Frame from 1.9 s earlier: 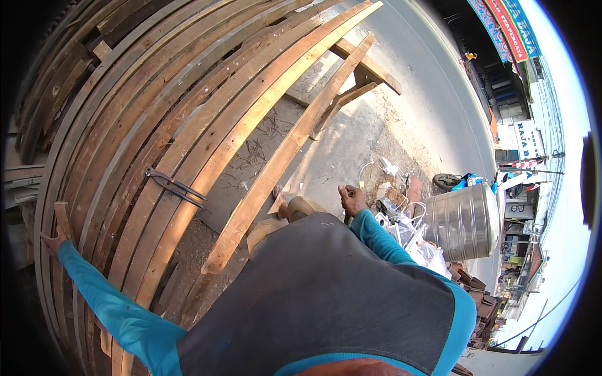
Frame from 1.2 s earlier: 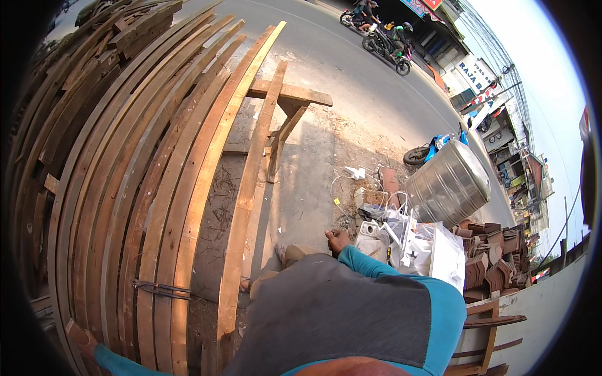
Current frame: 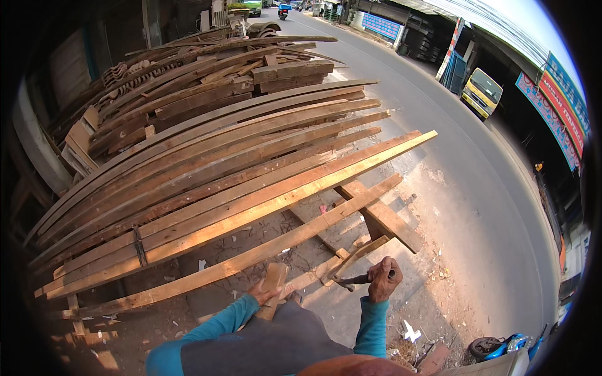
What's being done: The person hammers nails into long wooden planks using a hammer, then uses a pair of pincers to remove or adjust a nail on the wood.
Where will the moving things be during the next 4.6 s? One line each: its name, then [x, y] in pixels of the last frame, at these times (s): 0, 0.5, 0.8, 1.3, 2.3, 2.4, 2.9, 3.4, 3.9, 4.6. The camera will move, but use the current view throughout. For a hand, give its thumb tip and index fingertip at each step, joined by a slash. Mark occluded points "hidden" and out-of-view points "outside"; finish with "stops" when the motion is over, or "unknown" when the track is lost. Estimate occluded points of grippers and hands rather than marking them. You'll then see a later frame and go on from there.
claw hammer with black handle: [362, 279] [388, 204] [390, 195] [386, 172] [354, 193] [350, 198] [354, 196] [338, 195] [311, 200] [273, 187]
short wooden block: [272, 290] [309, 253] [320, 253] [323, 230] [307, 232] [305, 233] [322, 228] [324, 226] [327, 227] [323, 223]
left hand: [280, 290]/[272, 277] [318, 262]/[306, 249] [329, 263]/[311, 248] [335, 236]/[309, 233] [323, 240]/[299, 242] [324, 241]/[301, 244] [339, 237]/[316, 242] [340, 234]/[322, 240] [341, 236]/[317, 240] [317, 225]/[320, 229]
right hand: [392, 259]/[380, 273] [402, 185]/[405, 188] [401, 164]/[399, 176] [419, 139]/[415, 149] [385, 163]/[383, 169] [380, 167]/[376, 173] [384, 168]/[384, 180] [339, 172]/[349, 178] [279, 189]/[293, 189] [293, 131]/[292, 148]

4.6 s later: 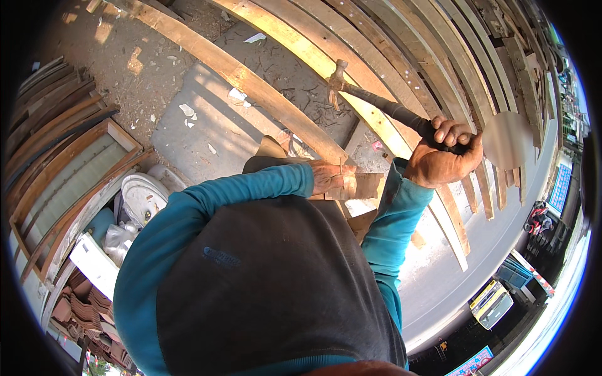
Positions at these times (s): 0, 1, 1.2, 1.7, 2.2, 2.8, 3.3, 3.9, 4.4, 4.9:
claw hammer with black handle: [390, 108] [378, 67] stops
short wooden block: [354, 186] [274, 49] [279, 24] outside stops
metal pincers: outside outside outside outside [257, 73] [283, 239] [341, 334] [368, 260] [374, 260] [380, 264]
long wooden plank: [249, 83] [249, 83] [249, 83] [249, 83] [249, 83] [287, 93] [259, 67] [294, 115] [268, 102] [265, 114]
left hand: [349, 179]/[346, 179] [272, 42]/[277, 52] [271, 42]/[272, 16] outside [212, 58]/[244, 43] [263, 101]/[291, 85] [221, 66]/[252, 49] [280, 120]/[314, 103] [257, 107]/[279, 94] [256, 120]/[279, 108]
right hand: [488, 143]/[461, 141] [318, 242]/[312, 236] [293, 243]/[287, 237] [243, 143]/[243, 148] [254, 98]/[264, 90] [261, 235]/[275, 238] [311, 311]/[314, 298] [354, 263]/[362, 257] [366, 265]/[372, 257] [373, 278]/[379, 265]

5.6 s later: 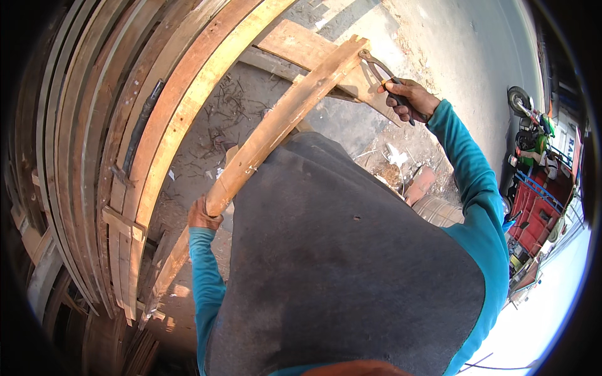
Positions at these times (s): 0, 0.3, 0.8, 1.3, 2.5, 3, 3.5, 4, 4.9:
metal pincers: [384, 78] [324, 102] [370, 78] [376, 69] [304, 135] [344, 77] [350, 75] [344, 80] [356, 70]
long wooden plank: [220, 196] [215, 190] [202, 181] [199, 183] [196, 180] [199, 181] [204, 184] [207, 187] [211, 183]
left hand: [216, 214]/[203, 196] [209, 210]/[199, 188] [201, 208]/[196, 195] [207, 205]/[198, 194] [196, 196]/[183, 185] [198, 199]/[184, 179] [204, 202]/[184, 182] [205, 201]/[186, 185] [208, 199]/[190, 182]
right hand: [388, 85]/[382, 93] [320, 115]/[315, 115] [381, 90]/[370, 75] [382, 74]/[368, 71] [324, 149]/[312, 133] [357, 90]/[341, 77] [364, 80]/[344, 77] [343, 82]/[344, 95] [362, 71]/[350, 70]

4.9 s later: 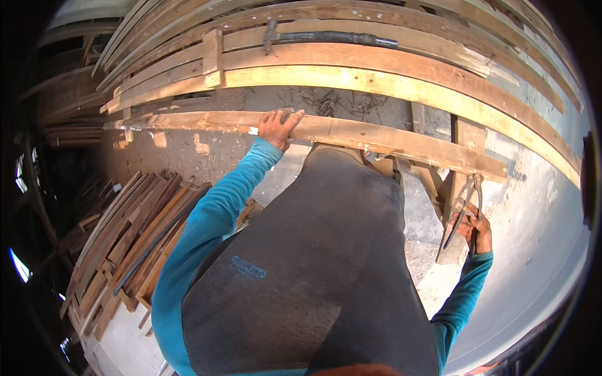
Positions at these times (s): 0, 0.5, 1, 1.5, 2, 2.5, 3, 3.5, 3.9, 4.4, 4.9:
metal pincers: [470, 209] [456, 202] [443, 203] [462, 209] [439, 175] [444, 201] [428, 175] [445, 203] [424, 174] [417, 192] [432, 197]
long wooden plank: [296, 127] [312, 122] [304, 123] [304, 126] [303, 117] [304, 126] [302, 118] [304, 126] [301, 118] [293, 114] [294, 123]
left hand: [291, 137]/[302, 112] [298, 126]/[312, 109] [285, 133]/[298, 107] [286, 137]/[296, 110] [280, 125]/[296, 101] [284, 136]/[298, 109] [282, 127]/[298, 105] [286, 136]/[300, 110] [284, 128]/[299, 104] [279, 126]/[288, 99] [276, 133]/[284, 108]
right hand: [474, 215]/[466, 202] [457, 200]/[449, 204] [439, 212]/[441, 198] [464, 212]/[456, 203] [437, 174]/[430, 172] [448, 209]/[441, 195] [420, 177]/[417, 176] [449, 205]/[441, 198] [417, 168]/[413, 169] [406, 212]/[406, 195] [437, 222]/[428, 201]

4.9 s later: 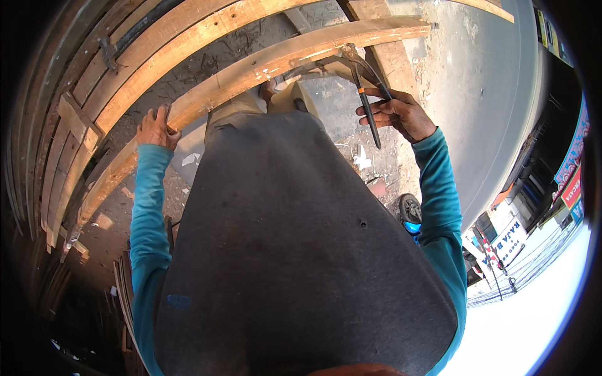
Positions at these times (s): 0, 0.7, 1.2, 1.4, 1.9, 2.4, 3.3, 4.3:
metal pincers: [367, 86] [315, 77] [355, 94] [366, 96] [368, 91] [314, 82] [342, 86] [305, 84]
long wooden plank: [185, 110] [182, 107] [185, 110] [187, 113] [187, 113] [182, 108] [190, 107] [161, 114]
left hand: [176, 132]/[166, 105] [176, 127]/[166, 100] [178, 132]/[169, 103] [179, 135]/[168, 107] [177, 136]/[165, 107] [175, 130]/[167, 103] [179, 132]/[168, 105] [159, 143]/[148, 109]
right hand: [388, 108]/[366, 92] [303, 97]/[301, 101] [365, 109]/[353, 96] [379, 111]/[364, 100] [379, 103]/[367, 93] [299, 91]/[294, 93] [337, 93]/[330, 99] [294, 107]/[294, 88]

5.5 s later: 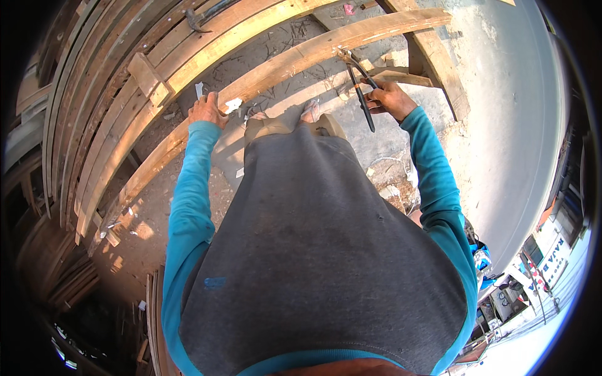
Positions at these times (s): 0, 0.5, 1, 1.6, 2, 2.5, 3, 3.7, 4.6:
metal pincers: [358, 81] [327, 84] [348, 83] [329, 78] [355, 81] [318, 75] [313, 107] [298, 106] [329, 100]
right hand: [373, 91]/[364, 87] [315, 97]/[313, 104] [354, 96]/[346, 86] [320, 94]/[320, 94] [360, 94]/[352, 87] [311, 91]/[310, 94] [320, 118]/[311, 110] [289, 112]/[292, 118] [331, 100]/[324, 97]

